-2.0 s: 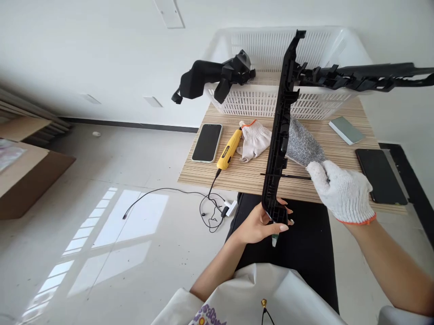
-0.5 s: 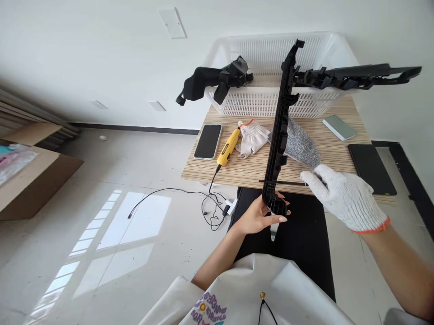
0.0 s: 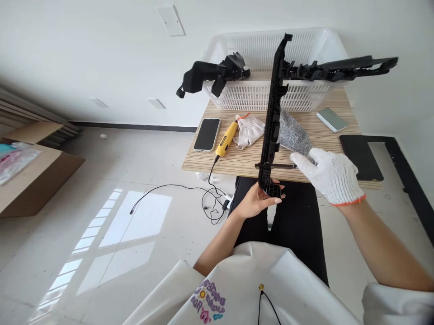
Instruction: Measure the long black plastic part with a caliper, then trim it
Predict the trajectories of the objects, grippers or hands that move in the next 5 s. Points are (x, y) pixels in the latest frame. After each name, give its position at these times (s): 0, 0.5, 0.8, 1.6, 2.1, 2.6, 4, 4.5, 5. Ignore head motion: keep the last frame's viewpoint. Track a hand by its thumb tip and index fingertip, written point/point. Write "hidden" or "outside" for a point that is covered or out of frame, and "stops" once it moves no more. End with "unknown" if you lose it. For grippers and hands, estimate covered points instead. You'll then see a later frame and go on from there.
black caliper: (290, 166) (293, 158) (295, 161) (290, 163) (293, 165) (292, 166) (287, 163) (286, 174) (288, 169)
right hand: (293, 157)/(309, 168) (295, 156)/(316, 166) (305, 156)/(314, 165) (301, 156)/(310, 164) (309, 156)/(303, 158) (315, 159)/(304, 160) (300, 153)/(300, 157) (291, 164)/(300, 175) (297, 160)/(297, 165)

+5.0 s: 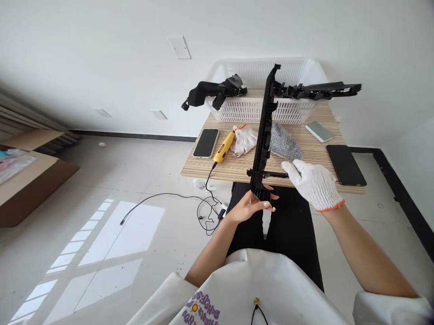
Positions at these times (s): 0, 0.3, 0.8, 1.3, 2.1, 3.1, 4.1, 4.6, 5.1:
long black plastic part: (266, 129) (264, 123) (263, 100) (262, 105) (261, 106) (266, 111) (269, 106) (269, 105) (265, 109)
black caliper: (281, 175) (282, 169) (281, 146) (278, 146) (275, 134) (276, 142) (277, 139) (279, 141) (274, 151)
left hand: (272, 202)/(271, 190) (269, 193)/(270, 183) (272, 160)/(273, 154) (268, 145)/(274, 155) (253, 141)/(264, 151) (254, 141)/(259, 150) (247, 136)/(261, 150) (256, 136)/(265, 147) (264, 141)/(262, 148)
right hand: (287, 166)/(289, 172) (288, 159)/(291, 164) (289, 141)/(290, 147) (290, 147)/(282, 150) (285, 128)/(291, 146) (286, 134)/(292, 149) (288, 136)/(293, 149) (289, 140)/(289, 150) (280, 150)/(276, 158)

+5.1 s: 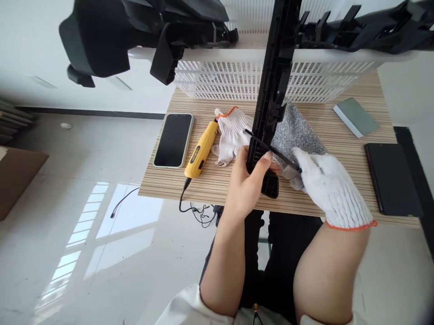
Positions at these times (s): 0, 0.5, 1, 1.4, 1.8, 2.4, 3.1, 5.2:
long black plastic part: (275, 79) (266, 77) (265, 88) (243, 80) (241, 76) (243, 85) (289, 74) (242, 58)
black caliper: (283, 158) (279, 165) (278, 167) (288, 160) (303, 160) (310, 146) (315, 146) (280, 148)
left hand: (269, 148)/(265, 157) (266, 152)/(270, 161) (262, 146)/(266, 156) (264, 144)/(266, 167) (273, 141)/(276, 164) (263, 135)/(275, 149) (292, 154)/(269, 142) (256, 155)/(243, 157)
right hand: (295, 158)/(287, 169) (301, 173)/(278, 159) (279, 172)/(276, 172) (287, 161)/(287, 158) (323, 171)/(308, 188) (333, 129)/(331, 151) (341, 133)/(329, 143) (296, 134)/(285, 137)

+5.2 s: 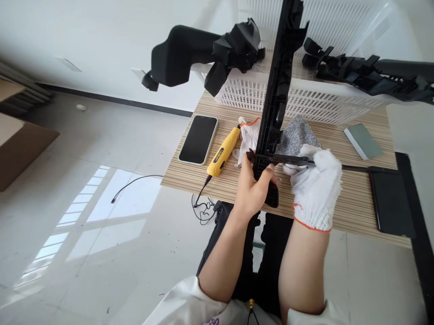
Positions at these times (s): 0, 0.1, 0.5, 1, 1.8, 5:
long black plastic part: (278, 86) (272, 86) (274, 88) (269, 88) (274, 96) (294, 109)
black caliper: (298, 162) (293, 162) (293, 161) (294, 159) (300, 168) (311, 170)
left hand: (275, 164)/(263, 164) (272, 164)/(260, 164) (270, 160)/(256, 152) (272, 158)/(260, 151) (280, 171)/(265, 164) (297, 170)/(275, 156)
right hand: (314, 153)/(303, 153) (306, 152)/(294, 151) (302, 146)/(284, 151) (311, 147)/(298, 153) (311, 157)/(293, 162) (322, 161)/(317, 161)

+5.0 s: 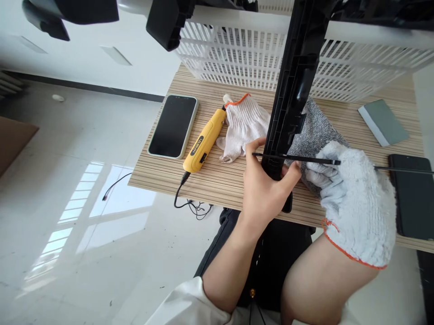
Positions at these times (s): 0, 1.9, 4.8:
long black plastic part: (296, 72) (300, 94) (303, 94)
left hand: (299, 162)/(270, 144) (306, 161)/(280, 154) (275, 141)/(281, 153)
right hand: (334, 148)/(327, 148) (323, 177)/(373, 146) (324, 160)/(315, 150)

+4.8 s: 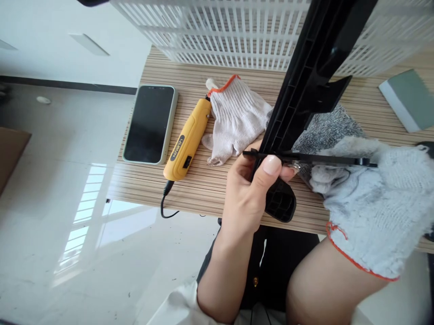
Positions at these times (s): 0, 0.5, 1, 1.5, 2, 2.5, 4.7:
long black plastic part: (313, 63) (291, 64) hidden hidden (282, 16) (279, 25) hidden
black caliper: (325, 160) (319, 168) (315, 174) (315, 181) (335, 172) (361, 174) (364, 175)
left hand: (273, 140)/(283, 151) (268, 142)/(268, 140) (252, 152)/(245, 147) (253, 159)/(246, 147) (262, 151)/(253, 145) (262, 149)/(250, 141) (242, 147)/(244, 139)

